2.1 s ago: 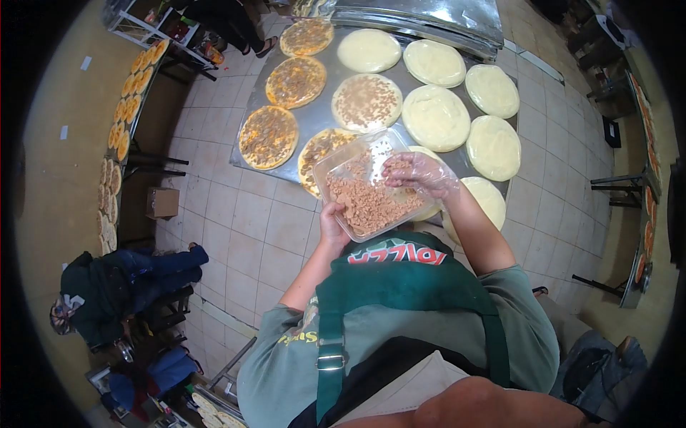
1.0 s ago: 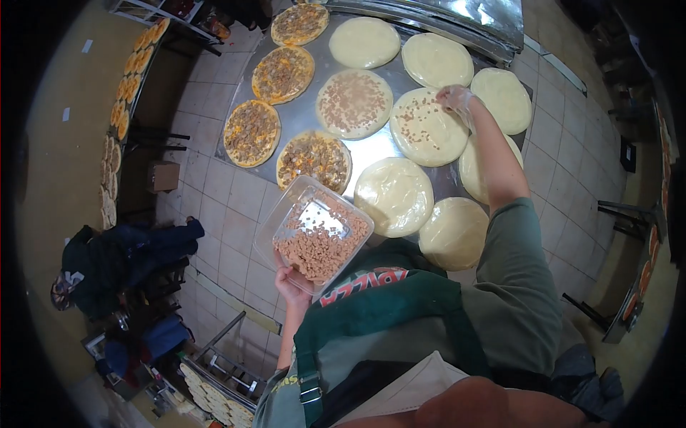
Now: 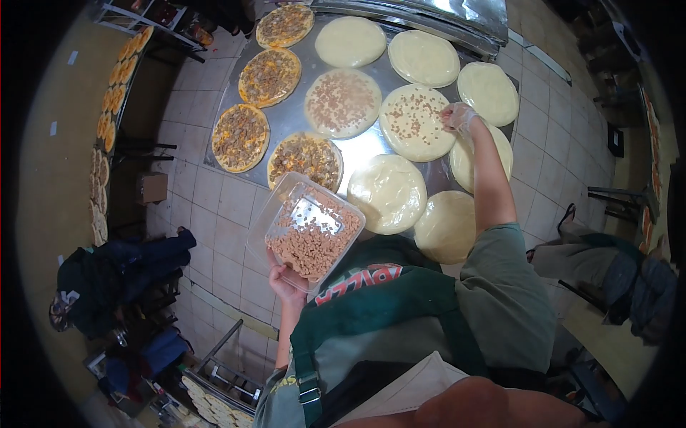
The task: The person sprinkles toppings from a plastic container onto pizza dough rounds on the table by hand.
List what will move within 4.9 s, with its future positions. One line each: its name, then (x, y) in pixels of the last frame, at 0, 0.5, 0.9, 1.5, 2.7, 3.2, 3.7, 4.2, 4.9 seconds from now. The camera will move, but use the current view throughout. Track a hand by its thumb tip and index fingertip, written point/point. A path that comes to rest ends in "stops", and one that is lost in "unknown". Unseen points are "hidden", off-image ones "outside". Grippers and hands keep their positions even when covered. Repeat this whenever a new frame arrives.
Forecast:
clear plastic container of chopped sausage: (309, 227) (311, 222) (317, 217) (313, 219) (365, 169) (368, 172) (344, 182) (301, 192) (296, 196)
left hand: (281, 268)/(273, 244) (280, 260)/(275, 232) (281, 251)/(278, 218) (277, 242)/(282, 209) (331, 194)/(320, 162) (336, 195)/(336, 171) (318, 201)/(318, 179) (273, 228)/(266, 203) (266, 233)/(262, 207)
right hand: (441, 120)/(440, 118) (431, 130)/(427, 121) (326, 221)/(320, 209) (326, 260)/(322, 237) (363, 216)/(364, 189) (390, 168)/(375, 166) (403, 159)/(388, 154) (415, 123)/(414, 119) (433, 141)/(433, 134)

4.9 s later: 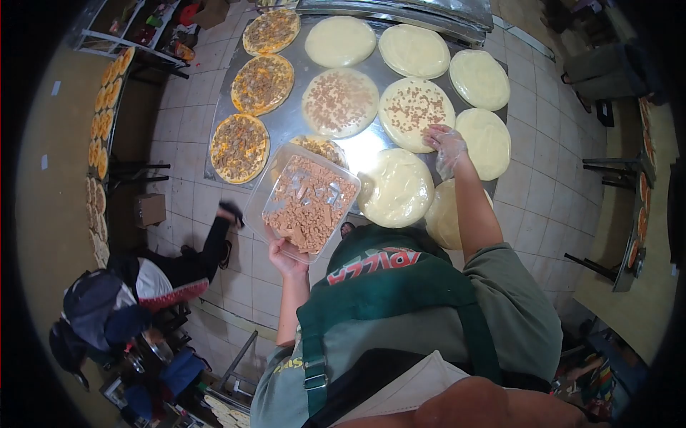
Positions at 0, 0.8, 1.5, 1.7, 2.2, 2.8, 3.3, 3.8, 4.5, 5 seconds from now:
clear plastic container of chopped sausage: (305, 201) (308, 206) (309, 209) (308, 210) (322, 198) (333, 194) (351, 183) (334, 185) (323, 195) (322, 200)
left hand: (280, 241)/(272, 216) (282, 246)/(274, 222) (285, 250)/(277, 227) (286, 251)/(276, 227) (307, 240)/(286, 212) (309, 230)/(302, 202) (327, 216)/(315, 186) (309, 223)/(298, 197) (301, 236)/(290, 210) (302, 241)/(290, 215)
right hand: (432, 132)/(431, 126) (442, 126)/(441, 123) (448, 123)/(447, 120) (452, 123)/(449, 114) (357, 193)/(355, 183) (335, 233)/(325, 216) (405, 158)/(395, 145) (451, 117)/(449, 114) (435, 95)/(433, 91) (423, 77)/(419, 75)

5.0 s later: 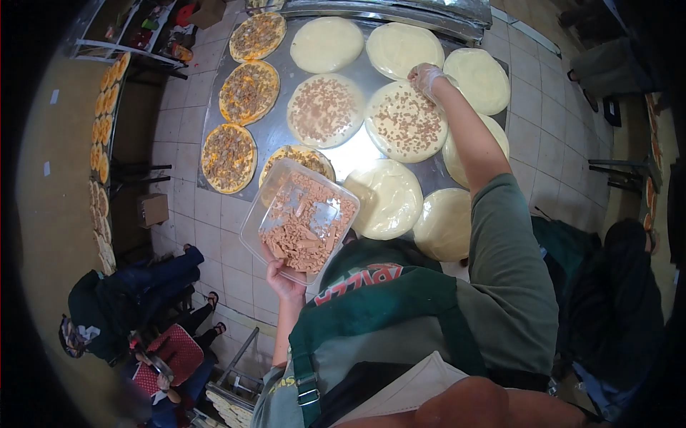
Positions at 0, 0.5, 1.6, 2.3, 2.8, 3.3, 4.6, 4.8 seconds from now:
clear plastic container of chopped sausage: (300, 219) hidden (296, 231) (333, 216) (351, 210) (363, 207) (316, 221) (315, 221)
right hand: (412, 81)/(409, 79) (426, 102)/(424, 100) (403, 97)/(398, 93) (354, 255)/(345, 241) (376, 217)/(364, 208) (357, 236)/(344, 216) (438, 103)/(436, 100) (438, 104)/(438, 102)

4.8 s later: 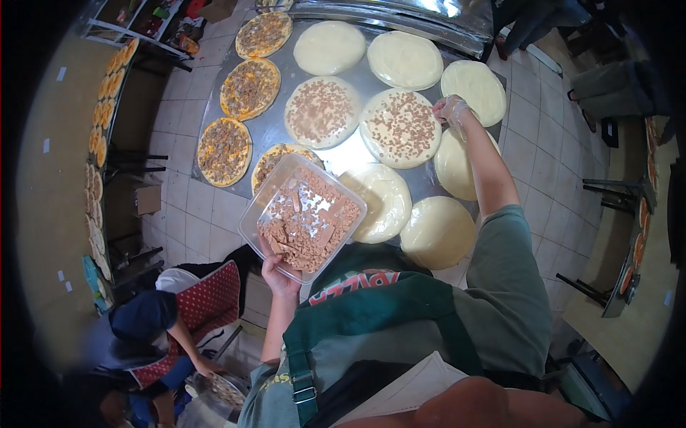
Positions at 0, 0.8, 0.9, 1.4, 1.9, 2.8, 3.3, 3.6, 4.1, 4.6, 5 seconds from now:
clear plastic container of chopped sausage: (303, 216) (298, 220) (298, 220) (293, 222) (289, 224) (290, 230) (290, 235) (291, 232) (309, 224) (317, 214) (320, 208)
left hand: (278, 258)/(267, 228) (274, 262)/(261, 235) (274, 261)/(260, 235) (272, 264)/(259, 237) (269, 265)/(255, 238) (269, 270)/(257, 244) (270, 274)/(258, 248) (271, 270)/(261, 244) (282, 264)/(272, 232) (289, 249)/(281, 219) (292, 241)/(285, 213)
right hand: (433, 114)/(432, 111) (401, 91)/(398, 91) (397, 93)/(390, 92) (381, 103)/(378, 99) (384, 112)/(385, 110) (379, 123)/(380, 119) (379, 140)/(380, 140) (381, 143)/(381, 140) (318, 249)/(317, 237) (318, 228)/(314, 219) (401, 164)/(395, 151)

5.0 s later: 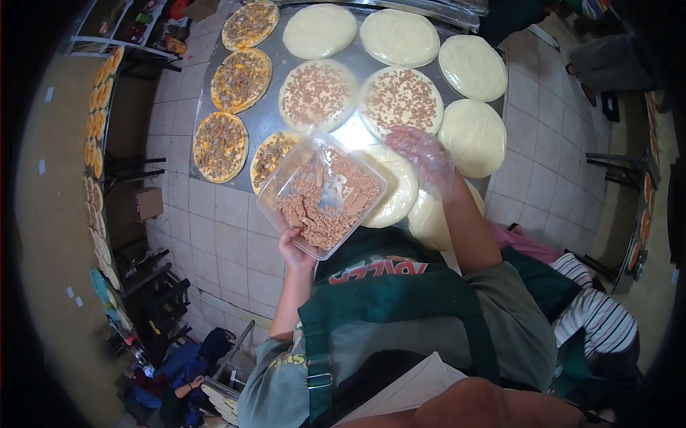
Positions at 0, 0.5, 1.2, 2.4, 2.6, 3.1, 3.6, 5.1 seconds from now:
clear plastic container of chopped sausage: (323, 195) (290, 151) hidden (279, 148) (279, 150) (279, 153) (301, 158) (360, 196)
left hand: (295, 232)/(286, 203) (255, 186)/(252, 161) unknown
right hand: (405, 142)/(397, 130) (396, 115)/(396, 110) (416, 136)/(416, 129) (410, 97)/(410, 95) (412, 111)/(413, 110) (387, 83)/(380, 78) (336, 167)/(331, 164) (398, 168)/(388, 164)

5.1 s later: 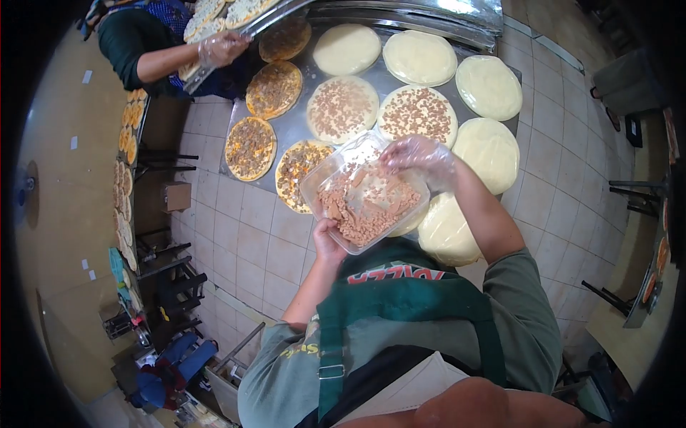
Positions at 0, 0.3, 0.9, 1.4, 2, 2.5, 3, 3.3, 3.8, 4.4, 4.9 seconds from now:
clear plastic container of chopped sausage: (364, 192) (345, 202) (324, 217) (319, 217) (320, 213) (321, 209) (325, 208) (316, 220) (304, 236) (289, 252) (287, 250)
left hand: (333, 222)/(326, 193) (316, 235)/(309, 210) (302, 254)/(292, 232) (298, 256)/(288, 233) (297, 250)/(289, 226) (298, 247)/(290, 223) (301, 245)/(290, 222) unknown
right hand: (389, 168)/(384, 166) (419, 97)/(414, 97) (400, 95)/(396, 92) (406, 89)/(404, 88) (441, 116)/(437, 115) (444, 117)/(442, 115) (415, 131)/(412, 127) (356, 163)/(351, 158) (368, 138)/(366, 130) (269, 207)/(264, 202) (272, 204)/(268, 196)

